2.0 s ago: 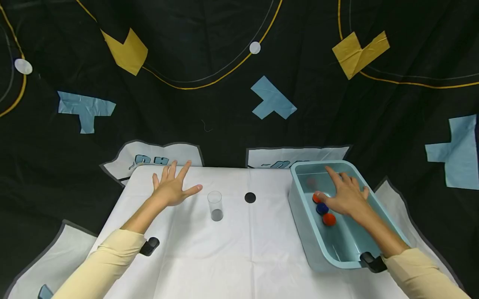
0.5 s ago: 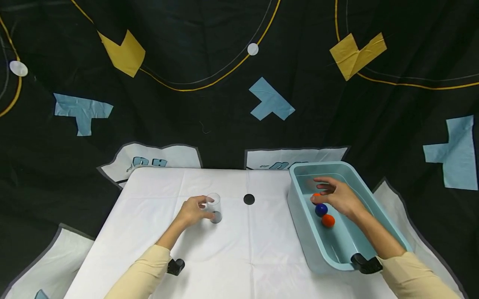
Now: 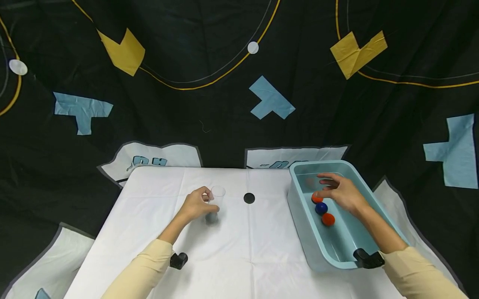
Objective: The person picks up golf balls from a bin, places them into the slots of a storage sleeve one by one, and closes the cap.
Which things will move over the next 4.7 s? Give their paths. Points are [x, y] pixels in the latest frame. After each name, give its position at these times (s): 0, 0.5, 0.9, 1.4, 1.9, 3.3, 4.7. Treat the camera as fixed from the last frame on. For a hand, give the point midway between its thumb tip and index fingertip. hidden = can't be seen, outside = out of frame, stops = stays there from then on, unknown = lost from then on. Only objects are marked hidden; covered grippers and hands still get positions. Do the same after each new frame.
right hand: [316, 184] [322, 177] [327, 177] [329, 186] [330, 200] [329, 213] [331, 211]

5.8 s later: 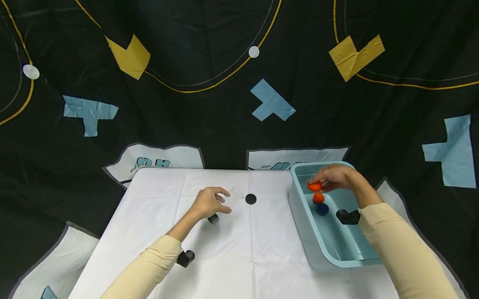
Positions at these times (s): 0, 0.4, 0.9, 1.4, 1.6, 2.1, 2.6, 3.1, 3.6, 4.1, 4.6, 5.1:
clear plastic storage sleeve: [225, 205] [229, 204] [234, 204] [239, 201] [239, 200] [240, 200] [239, 201] [238, 201] [235, 201] stops
orange golf ball: [314, 186] [299, 179] [274, 182] [260, 186] [257, 187] [254, 189] [254, 191] [228, 211] [226, 211] stops
left hand: [231, 204] [235, 204] [240, 203] [245, 201] [245, 200] [246, 200] [246, 201] [244, 202] [242, 201] stops
right hand: [311, 182] [296, 177] [273, 180] [258, 183] [255, 184] [253, 186] [253, 188] [256, 185] [276, 172] [307, 167] [325, 180] [331, 194]

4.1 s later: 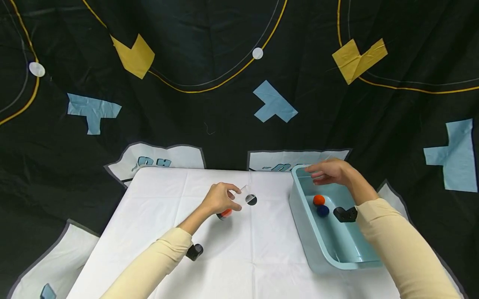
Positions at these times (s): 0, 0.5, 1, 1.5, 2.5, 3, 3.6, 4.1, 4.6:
blue golf ball: [323, 211] [323, 211] [323, 211] [323, 211] [323, 211] [322, 212] [323, 212] [326, 208] [328, 196]
right hand: [309, 169] [327, 182] [332, 196] [330, 203] [327, 207] [327, 207] [327, 208] [328, 205] [328, 194]

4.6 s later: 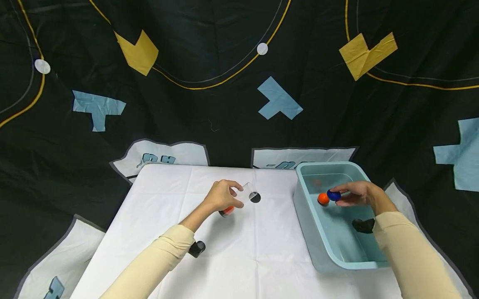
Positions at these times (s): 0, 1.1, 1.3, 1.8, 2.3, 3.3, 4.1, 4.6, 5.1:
blue golf ball: [334, 195] [309, 170] [299, 170] [282, 175] [269, 182] [256, 190] [240, 198] stops
right hand: [333, 192] [307, 167] [297, 167] [281, 172] [268, 179] [259, 184] [303, 162] [325, 177] [331, 189]

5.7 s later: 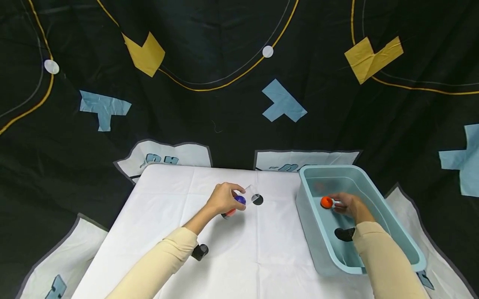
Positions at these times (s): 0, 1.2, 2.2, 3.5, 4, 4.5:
orange golf ball: [326, 203] [325, 202] [329, 183] [284, 173] [269, 185] [265, 189]
right hand: [333, 198] [329, 201] [330, 182] [282, 172] [267, 183] [263, 187]

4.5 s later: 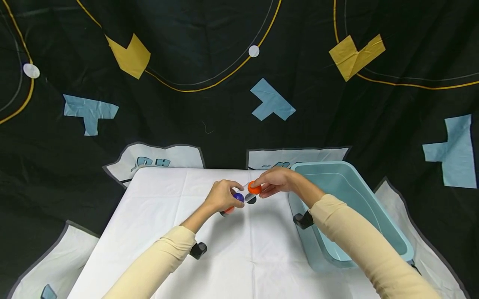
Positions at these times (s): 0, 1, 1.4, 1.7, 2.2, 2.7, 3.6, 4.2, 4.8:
clear plastic storage sleeve: [238, 199] [232, 200] [228, 201] [224, 201] [220, 200] [218, 201] stops
orange golf ball: [228, 209] [223, 211] [220, 211] [216, 211] [212, 211] [210, 212] stops
blue golf ball: [238, 199] [232, 200] [229, 199] [224, 199] [220, 200] [218, 200] stops
orange golf ball: [254, 188] [241, 192] [238, 192] [234, 192] [229, 192] [227, 193] stops
left hand: [245, 198] [239, 199] [235, 199] [232, 199] [227, 200] stops
right hand: [254, 186] [262, 185] [262, 184] [259, 183] [258, 185] [256, 191] [252, 198] stops

